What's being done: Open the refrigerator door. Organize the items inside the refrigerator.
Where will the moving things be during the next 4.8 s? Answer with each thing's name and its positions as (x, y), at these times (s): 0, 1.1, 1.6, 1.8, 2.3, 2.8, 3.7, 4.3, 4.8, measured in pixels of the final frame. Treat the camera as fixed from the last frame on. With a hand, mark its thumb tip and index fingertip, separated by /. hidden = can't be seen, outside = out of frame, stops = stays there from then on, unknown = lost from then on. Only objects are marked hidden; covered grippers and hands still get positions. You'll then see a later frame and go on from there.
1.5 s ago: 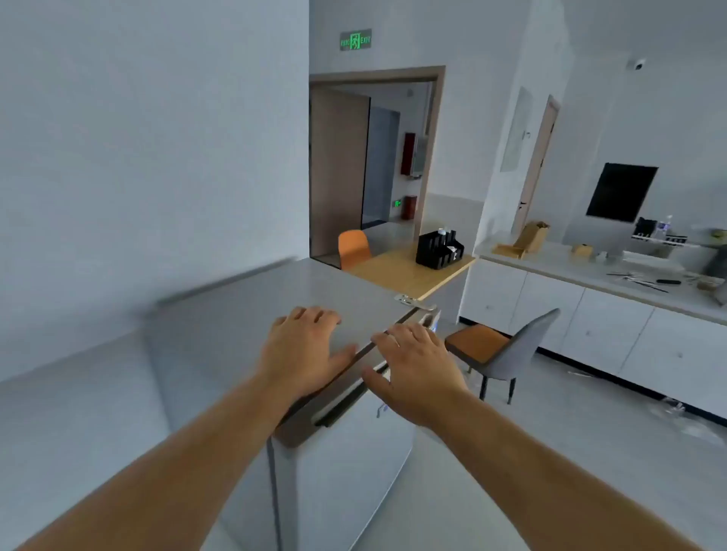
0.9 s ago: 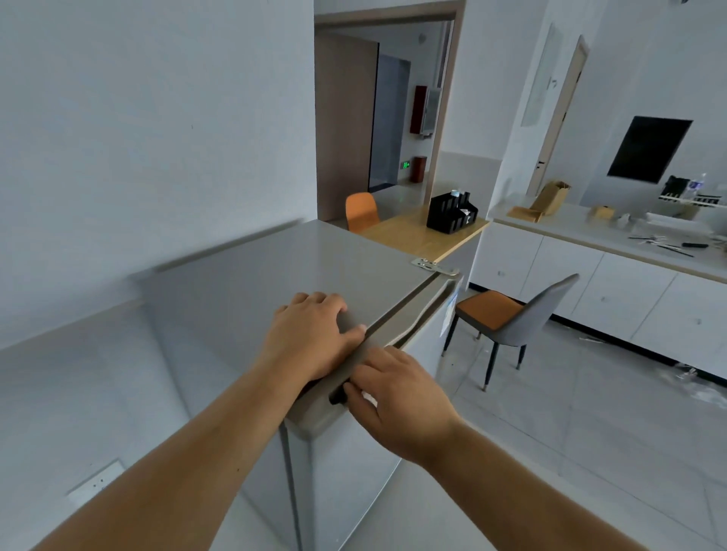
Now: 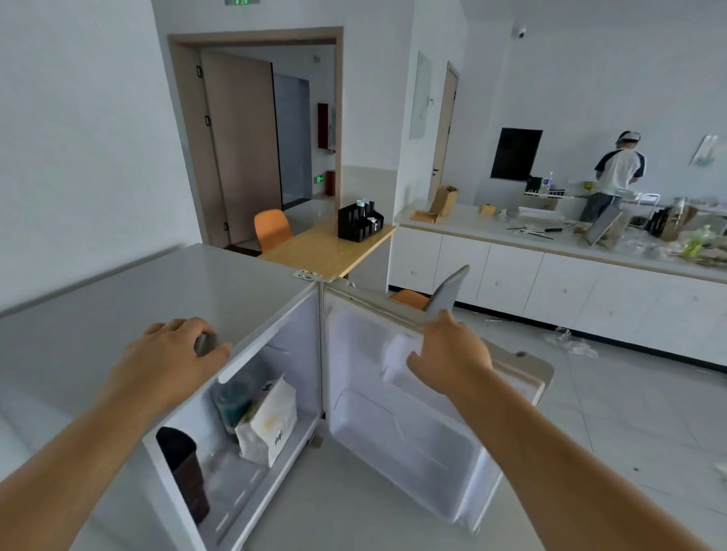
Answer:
gray refrigerator door: (418, 411) (418, 339) stops
white food bag with yellow label: (268, 423) (268, 423) (268, 423) (268, 423) (261, 394) (274, 396) (268, 388) stops
clear plastic cup: hidden (209, 463) (209, 463) (209, 463) (209, 463) (209, 463) (209, 463) (257, 435) (261, 444)
left hand: (225, 346)/(212, 341) (222, 348)/(207, 347) (278, 432)/(269, 401) (271, 440)/(259, 420) (269, 423)/(257, 422) (287, 420)/(266, 417) (222, 396)/(222, 396) (254, 441)/(252, 448) (250, 476)/(231, 470)
right hand: (418, 350)/(431, 342) (356, 366)/(360, 341) (318, 414)/(319, 387) (289, 419)/(292, 398) (252, 406)/(267, 421) (285, 382)/(283, 379) (230, 411)/(231, 369) (257, 458)/(263, 414) (262, 463)/(263, 434)

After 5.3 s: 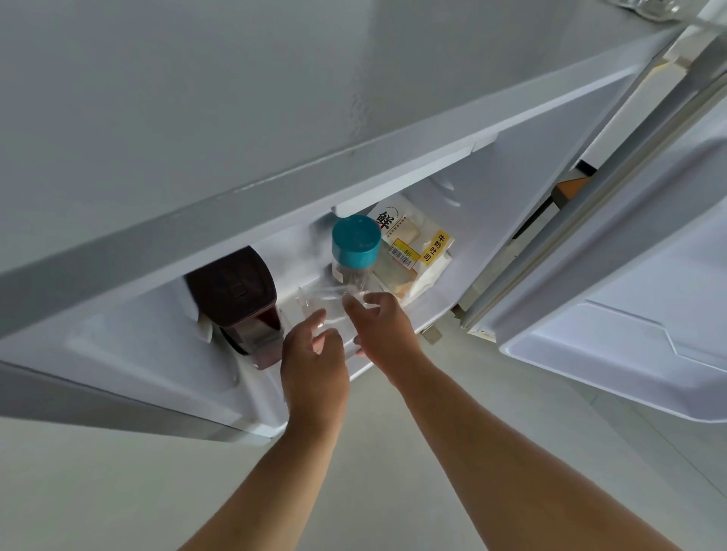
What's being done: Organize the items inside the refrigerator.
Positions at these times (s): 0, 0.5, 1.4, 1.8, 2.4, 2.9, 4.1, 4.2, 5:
clear plastic cup: (332, 312) (366, 310) hidden hidden hidden hidden (368, 302) stops
dark brown lidded container: (233, 290) (233, 290) (229, 292) (302, 277) (296, 290) (316, 281) (322, 285) stops
dark brown lidded container: (261, 343) (261, 343) (261, 343) (261, 343) (261, 343) (261, 343) (273, 309) (276, 310) (260, 319)
left hand: (328, 332)/(330, 307) (362, 330)/(373, 321) (253, 306)/(295, 302) (324, 297)/(351, 295) (317, 352)/(303, 336) (326, 337)/(313, 327) (278, 345)/(275, 336) (314, 352)/(300, 345) (312, 353)/(291, 358)
right hand: (342, 292)/(361, 295) (357, 317)/(378, 272) (253, 259)/(271, 276) (326, 258)/(338, 274) (320, 320)/(311, 303) (325, 329)/(307, 293) (315, 320)/(306, 298) (380, 303)/(377, 296) (412, 291)/(417, 302)

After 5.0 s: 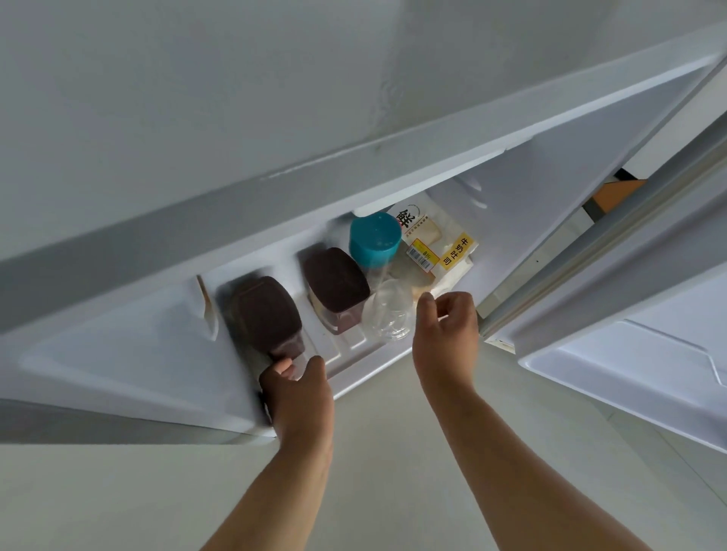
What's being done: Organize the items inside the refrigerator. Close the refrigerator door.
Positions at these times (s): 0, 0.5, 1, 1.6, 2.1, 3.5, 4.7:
clear plastic cup: (387, 311) (387, 311) (387, 311) (402, 310) (400, 406) (70, 520) hidden
dark brown lidded container: (269, 317) (271, 294) (284, 311) stops
right hand: (429, 297)/(434, 309) (266, 352)/(249, 309) (372, 314)/(368, 305) (412, 284)/(411, 308) (420, 337)/(412, 350) (176, 459)/(230, 441) unknown

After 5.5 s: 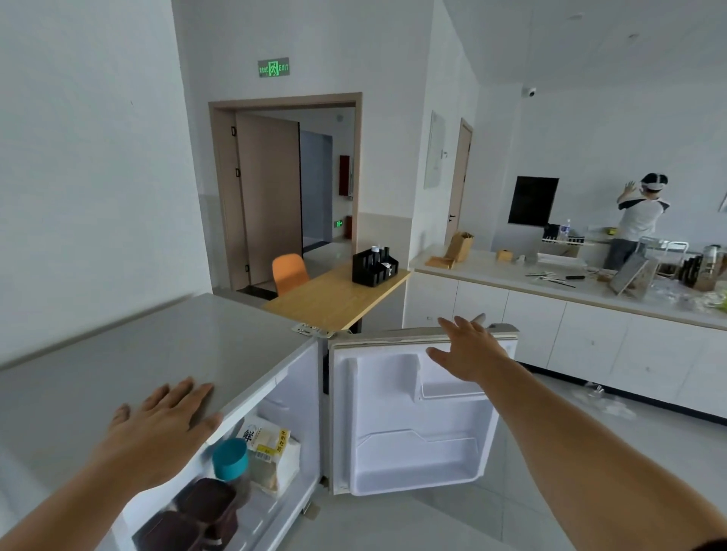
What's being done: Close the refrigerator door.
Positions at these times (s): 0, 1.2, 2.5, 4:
gray refrigerator door: (416, 411) (407, 491) (251, 528) (223, 527)
right hand: (429, 347)/(442, 317) (396, 389)/(392, 394) (249, 456)/(266, 410) (193, 441)/(228, 404)

